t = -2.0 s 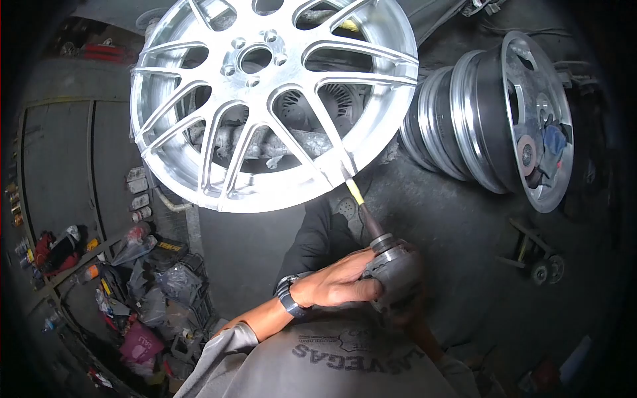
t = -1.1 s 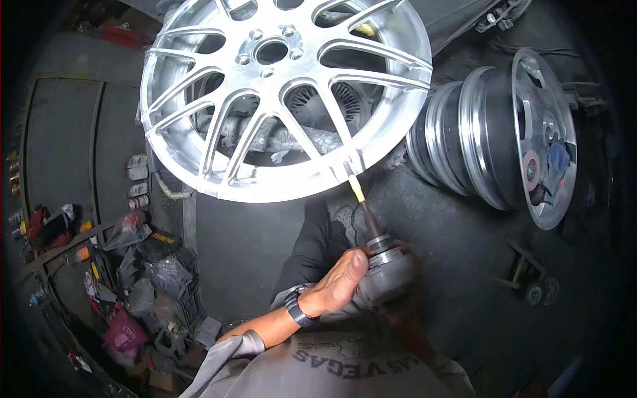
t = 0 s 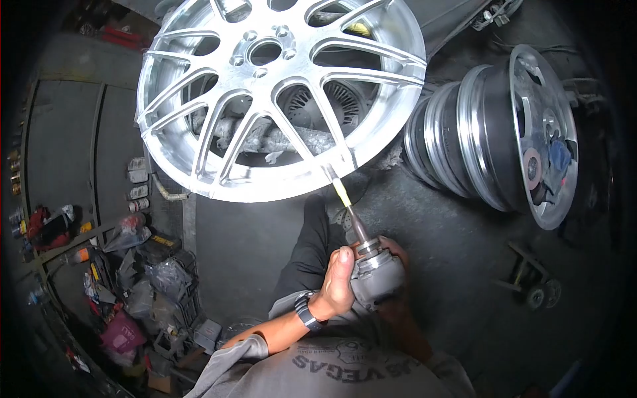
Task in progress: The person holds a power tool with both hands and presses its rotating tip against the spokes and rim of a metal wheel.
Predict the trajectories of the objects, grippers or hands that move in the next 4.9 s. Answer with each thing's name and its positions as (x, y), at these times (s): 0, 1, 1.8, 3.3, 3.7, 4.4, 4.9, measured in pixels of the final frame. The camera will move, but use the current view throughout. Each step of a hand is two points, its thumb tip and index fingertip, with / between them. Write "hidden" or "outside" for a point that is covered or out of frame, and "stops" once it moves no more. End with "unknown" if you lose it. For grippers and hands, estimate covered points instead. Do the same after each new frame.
grey angle grinder with yellow-taped tip: (377, 275) (388, 289) (390, 274) (395, 275) (399, 301) (398, 285) (397, 288)
left hand: (342, 248)/(380, 255) (361, 274)/(386, 266) (363, 265)/(381, 258) (341, 244)/(396, 253) (363, 275)/(397, 282) (359, 257)/(400, 264) (361, 253)/(403, 267)
right hand: (376, 308)/(383, 245) (388, 303)/(392, 262) (431, 272)/(380, 246) (456, 258)/(392, 246) (456, 290)/(399, 270) (450, 275)/(393, 256) (451, 283)/(398, 254)

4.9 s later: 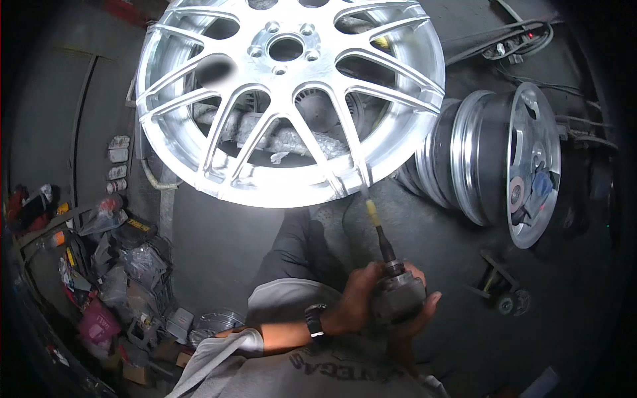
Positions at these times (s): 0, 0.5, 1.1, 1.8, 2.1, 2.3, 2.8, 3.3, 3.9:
grey angle grinder with yellow-taped tip: (399, 295) (394, 284) (397, 299) (401, 308) (398, 293) (399, 275) (424, 299) (403, 298) (394, 270)
left hand: (370, 263)/(404, 276) (364, 247)/(409, 267) (365, 261)/(406, 282) (373, 270)/(413, 289) (367, 252)/(414, 276) (360, 234)/(413, 254) (370, 255)/(416, 286) (367, 255)/(406, 286) (351, 224)/(401, 244)
right hand: (445, 292)/(401, 265) (445, 287)/(398, 259) (444, 303)/(403, 274) (449, 308)/(407, 278) (449, 296)/(401, 268) (457, 279)/(403, 254) (472, 311)/(456, 273) (449, 302)/(413, 272) (467, 276)/(411, 248)

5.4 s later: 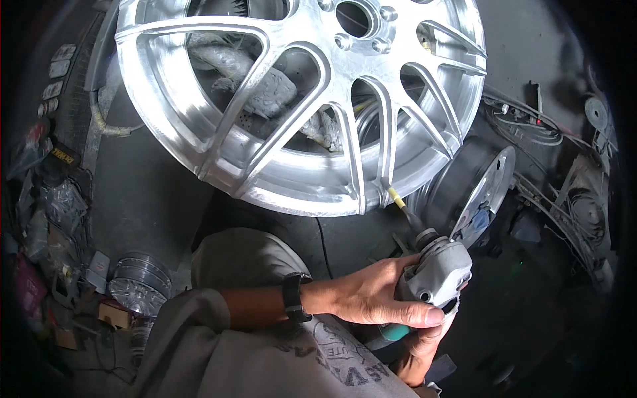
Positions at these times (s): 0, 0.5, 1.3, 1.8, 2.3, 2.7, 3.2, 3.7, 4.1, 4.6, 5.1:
grey angle grinder with yellow-taped tip: (438, 270) (431, 289) (432, 283) (426, 289) (414, 306) (418, 299) (425, 291) (432, 280) (423, 295) (418, 305) (425, 294)
left hand: (436, 320)/(445, 285) (429, 335)/(438, 301) (433, 334)/(436, 299) (424, 333)/(426, 301) (413, 347)/(417, 314) (417, 343)/(418, 305) (424, 334)/(424, 296) (433, 324)/(431, 286) (422, 338)/(423, 304) (418, 343)/(417, 312) (428, 334)/(424, 304)
right hand: (420, 344)/(432, 278) (415, 342)/(429, 282) (422, 340)/(434, 278) (420, 343)/(430, 283) (420, 360)/(409, 301) (428, 350)/(417, 292) (439, 341)/(427, 282) (432, 334)/(428, 275) (420, 318)/(419, 289) (415, 348)/(413, 296) (425, 336)/(418, 291)

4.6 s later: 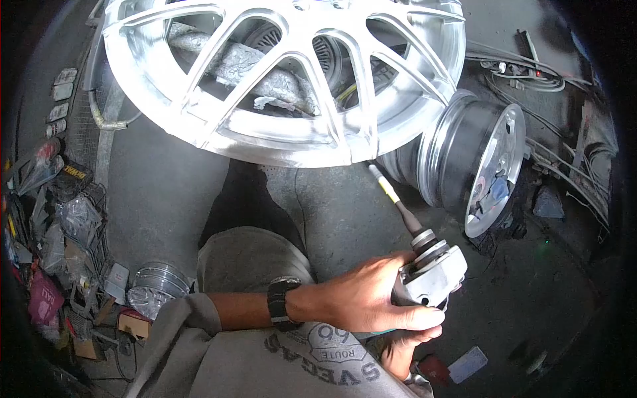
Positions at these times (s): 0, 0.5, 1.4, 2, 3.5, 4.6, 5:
grey angle grinder with yellow-taped tip: (432, 274) (438, 257) (436, 262) (446, 229) (433, 267) (446, 226) (429, 261)
left hand: (432, 320)/(431, 282) (444, 303)/(438, 269) (446, 308)/(438, 265) (461, 276)/(451, 241) (437, 317)/(431, 275) (459, 276)/(459, 242) (433, 305)/(437, 278)
right hand: (433, 331)/(429, 269) (444, 313)/(433, 261) (423, 299)/(419, 260) (458, 290)/(446, 242) (439, 333)/(429, 262) (458, 304)/(441, 238) (433, 320)/(421, 263)

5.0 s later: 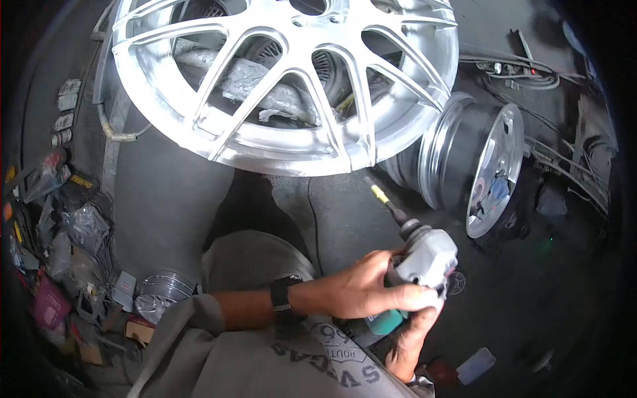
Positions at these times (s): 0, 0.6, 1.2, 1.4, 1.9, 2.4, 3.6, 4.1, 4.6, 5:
grey angle grinder with yellow-taped tip: (425, 260) (399, 299) (375, 292) (378, 284) (376, 272) (376, 240) (394, 228) (381, 275) (386, 268) (389, 272)
left hand: (429, 299)/(434, 276) (394, 347)/(401, 303) (356, 357)/(362, 328) (367, 345)/(359, 321) (356, 342)/(353, 310) (332, 306)/(339, 287) (382, 272)/(349, 282) (355, 347)/(351, 316) (367, 353)/(356, 317) (372, 342)/(367, 314)
right hand: (429, 315)/(420, 263) (369, 356)/(415, 278) (373, 357)/(414, 260) (378, 355)/(415, 256) (381, 348)/(417, 246) (408, 319)/(421, 219) (446, 303)/(428, 208) (414, 347)/(413, 246) (421, 340)/(411, 242) (403, 348)/(417, 246)

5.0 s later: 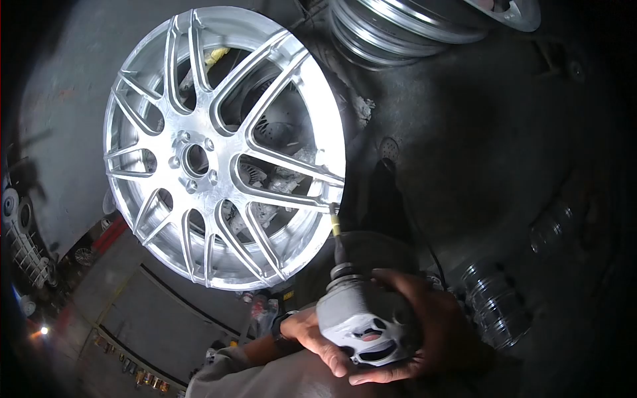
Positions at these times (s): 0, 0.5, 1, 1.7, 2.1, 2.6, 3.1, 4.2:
left hand: (326, 379)/(379, 342) (334, 382)/(378, 358) (317, 378)/(370, 355) (312, 374)/(367, 355) (340, 385)/(385, 355) (319, 377)/(369, 349) (325, 380)/(381, 344) (319, 376)/(374, 350)
right hand: (361, 384)/(383, 274) (351, 383)/(378, 282) (342, 382)/(370, 281) (345, 381)/(370, 278) (357, 383)/(388, 279) (346, 382)/(373, 273) stops

